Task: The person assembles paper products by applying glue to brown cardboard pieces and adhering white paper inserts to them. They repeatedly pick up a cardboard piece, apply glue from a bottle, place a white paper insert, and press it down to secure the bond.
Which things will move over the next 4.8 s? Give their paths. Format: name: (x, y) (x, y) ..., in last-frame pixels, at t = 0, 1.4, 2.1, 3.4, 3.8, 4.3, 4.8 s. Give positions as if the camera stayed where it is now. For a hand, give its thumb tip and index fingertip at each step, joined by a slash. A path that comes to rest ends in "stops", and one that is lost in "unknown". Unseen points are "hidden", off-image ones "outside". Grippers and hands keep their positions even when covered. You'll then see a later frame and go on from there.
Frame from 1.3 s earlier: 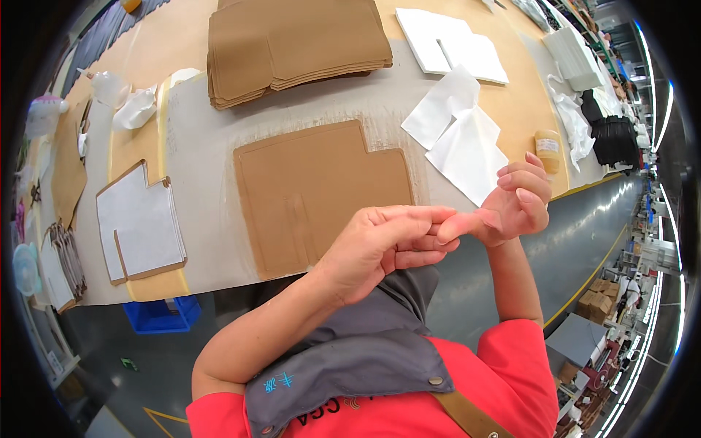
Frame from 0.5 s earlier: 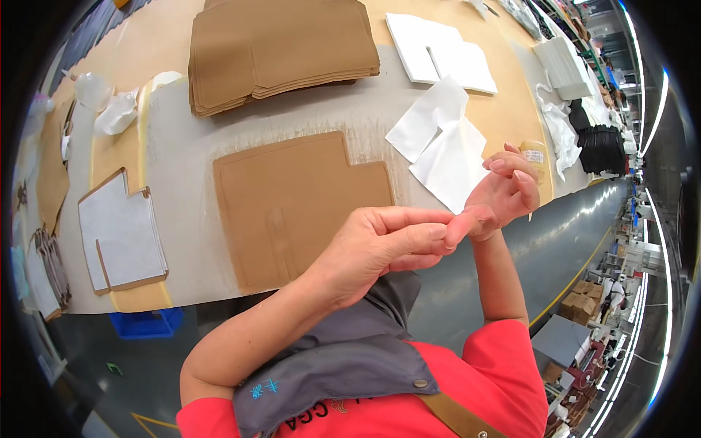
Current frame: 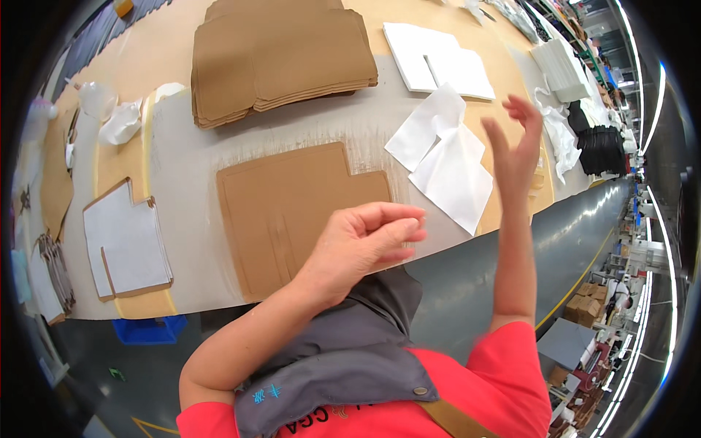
white slotted paper insert: (444, 154) (497, 170) (310, 256) (308, 221) stops
left hand: (411, 222)/(420, 217) (498, 151)/(492, 155) (224, 251)/(252, 225) (230, 209)/(253, 191) (231, 211)/(252, 194) (233, 214)/(257, 203) (243, 218)/(246, 193)
right hand: (475, 122)/(509, 102) (516, 172)/(502, 137) (393, 245)/(383, 229) unknown

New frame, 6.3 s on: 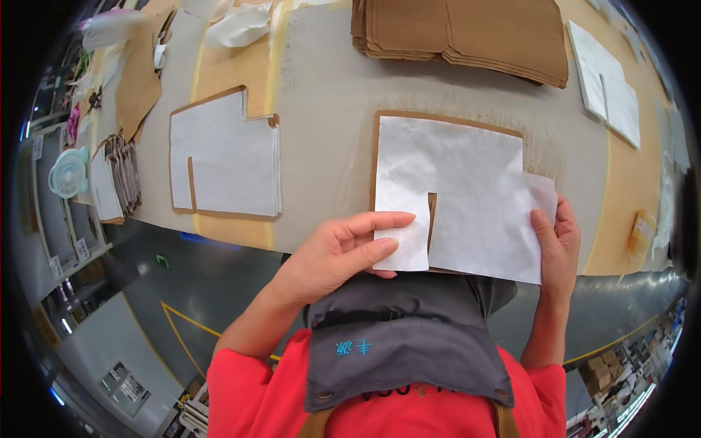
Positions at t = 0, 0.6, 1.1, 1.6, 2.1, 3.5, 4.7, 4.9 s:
left hand: (394, 243)/(409, 221) (394, 251)/(409, 230) (366, 255)/(401, 249) (346, 259)/(387, 252) (476, 232)/(507, 209) (475, 268)/(498, 264) (462, 305)/(498, 275) (453, 331)/(488, 313)
right hand: (535, 209)/(534, 191) (535, 208)/(536, 189) (535, 206)/(538, 186) (530, 210)/(535, 187) (524, 218)/(543, 186) (534, 270)/(543, 253) (498, 286)/(511, 264) (491, 291)/(506, 264)

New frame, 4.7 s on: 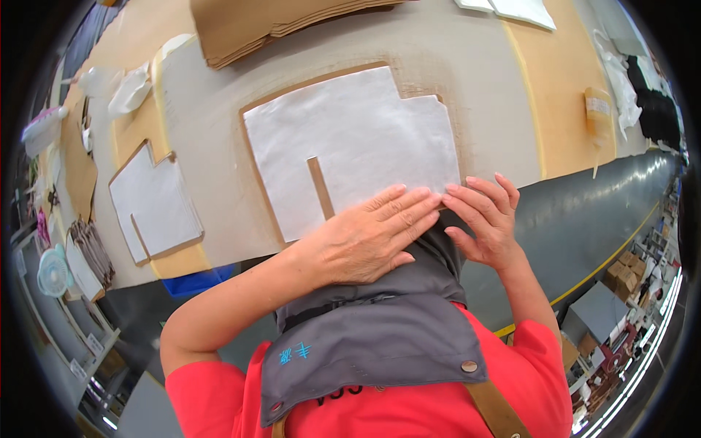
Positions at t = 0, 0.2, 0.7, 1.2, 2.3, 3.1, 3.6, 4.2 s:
left hand: (411, 259)/(437, 213) (410, 290)/(439, 258) (296, 245)/(324, 224) (276, 239)/(296, 219) (280, 156)/(246, 112) (380, 197)/(373, 127) (348, 149)/(322, 83) (409, 244)/(415, 184)
right hand: (446, 227)/(449, 198) (436, 233)/(437, 198) (389, 242)/(373, 210) (378, 249)/(363, 210) (394, 177)/(427, 92) (397, 80)/(392, 50) (356, 76)/(381, 51) (389, 92)/(407, 81)

